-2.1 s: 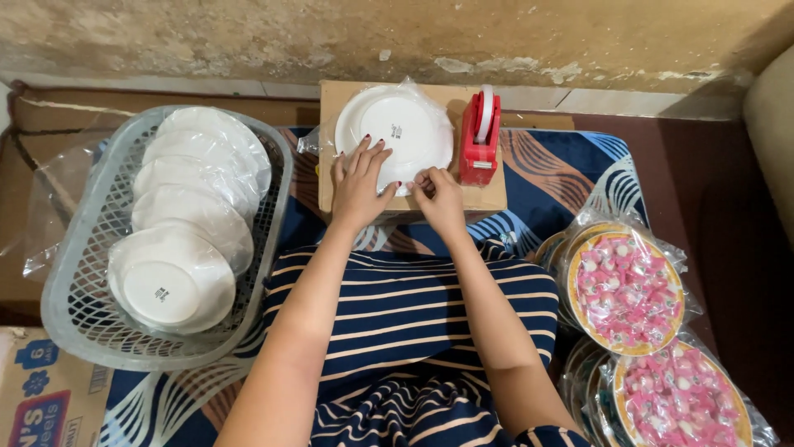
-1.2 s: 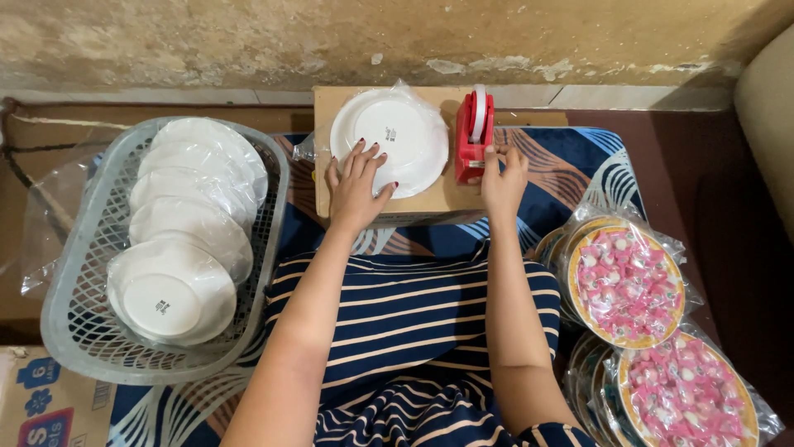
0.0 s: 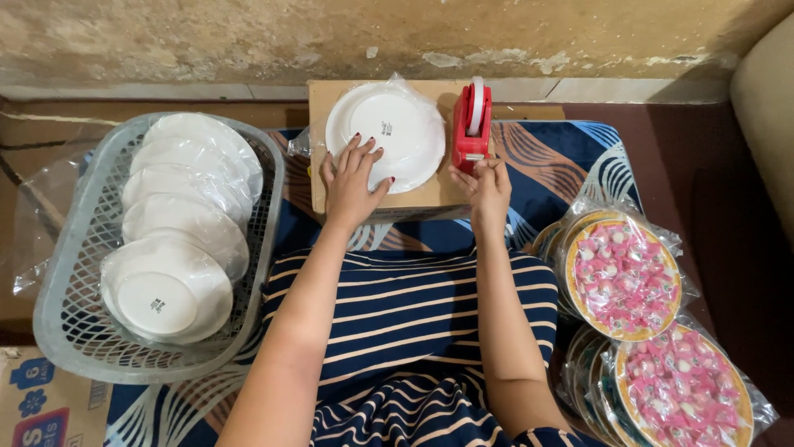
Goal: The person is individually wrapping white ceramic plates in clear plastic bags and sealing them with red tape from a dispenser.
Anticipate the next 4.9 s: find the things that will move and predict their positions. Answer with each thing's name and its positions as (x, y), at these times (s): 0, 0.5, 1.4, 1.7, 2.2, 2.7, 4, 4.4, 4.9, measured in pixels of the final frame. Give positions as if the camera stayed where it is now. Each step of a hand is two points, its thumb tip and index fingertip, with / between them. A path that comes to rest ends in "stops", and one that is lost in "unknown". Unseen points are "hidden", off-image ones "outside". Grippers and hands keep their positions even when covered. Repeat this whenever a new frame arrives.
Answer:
right hand: (480, 164)/(479, 168) (477, 172)/(477, 180) (484, 180)/(476, 183) (448, 191)/(444, 192) (414, 194)/(400, 181) (418, 193)/(401, 179) (397, 188)/(410, 160) (396, 181)/(408, 168) (401, 169)/(411, 151)

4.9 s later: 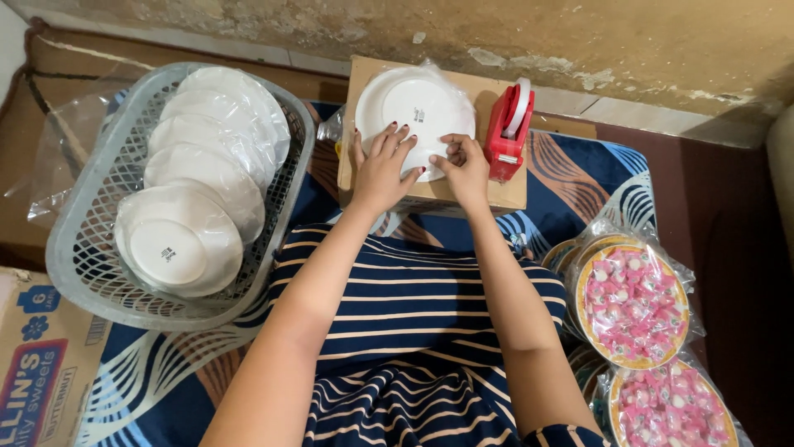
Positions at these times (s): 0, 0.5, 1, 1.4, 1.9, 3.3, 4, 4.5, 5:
left hand: (420, 168)/(415, 141) (368, 172)/(388, 150) (372, 182)/(383, 180) (414, 186)/(418, 187) (407, 180)/(404, 154) (409, 176)/(406, 178) (408, 184)/(401, 180) (408, 173)/(398, 171) (409, 169)/(403, 140)
right hand: (431, 159)/(444, 143) (438, 176)/(435, 160) (406, 196)/(419, 163) (432, 191)/(433, 169) (425, 174)/(427, 178) (418, 185)/(421, 177) (420, 177)/(426, 178) (419, 175)/(431, 176) (421, 171)/(434, 168)

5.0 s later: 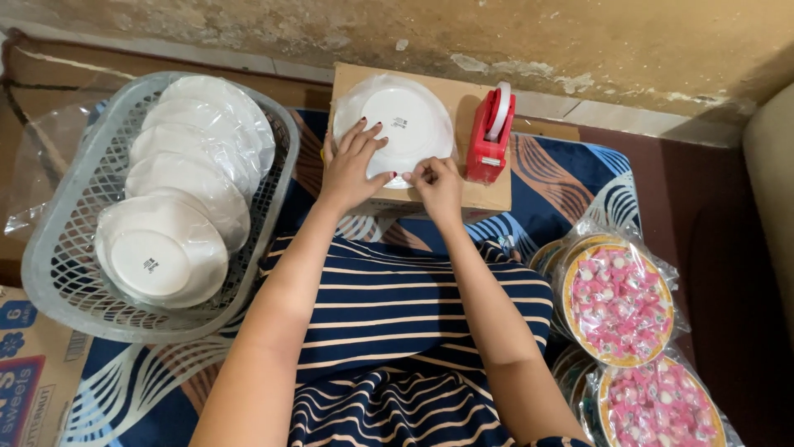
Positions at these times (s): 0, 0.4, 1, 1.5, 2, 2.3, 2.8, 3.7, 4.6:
right hand: (405, 176)/(418, 173) (425, 168)/(428, 170) (510, 149)/(503, 153) (500, 145)/(497, 147) (492, 170)/(490, 172) (486, 175)/(483, 180) (485, 174)/(481, 178) (490, 175)/(484, 177) (447, 188)/(438, 182)

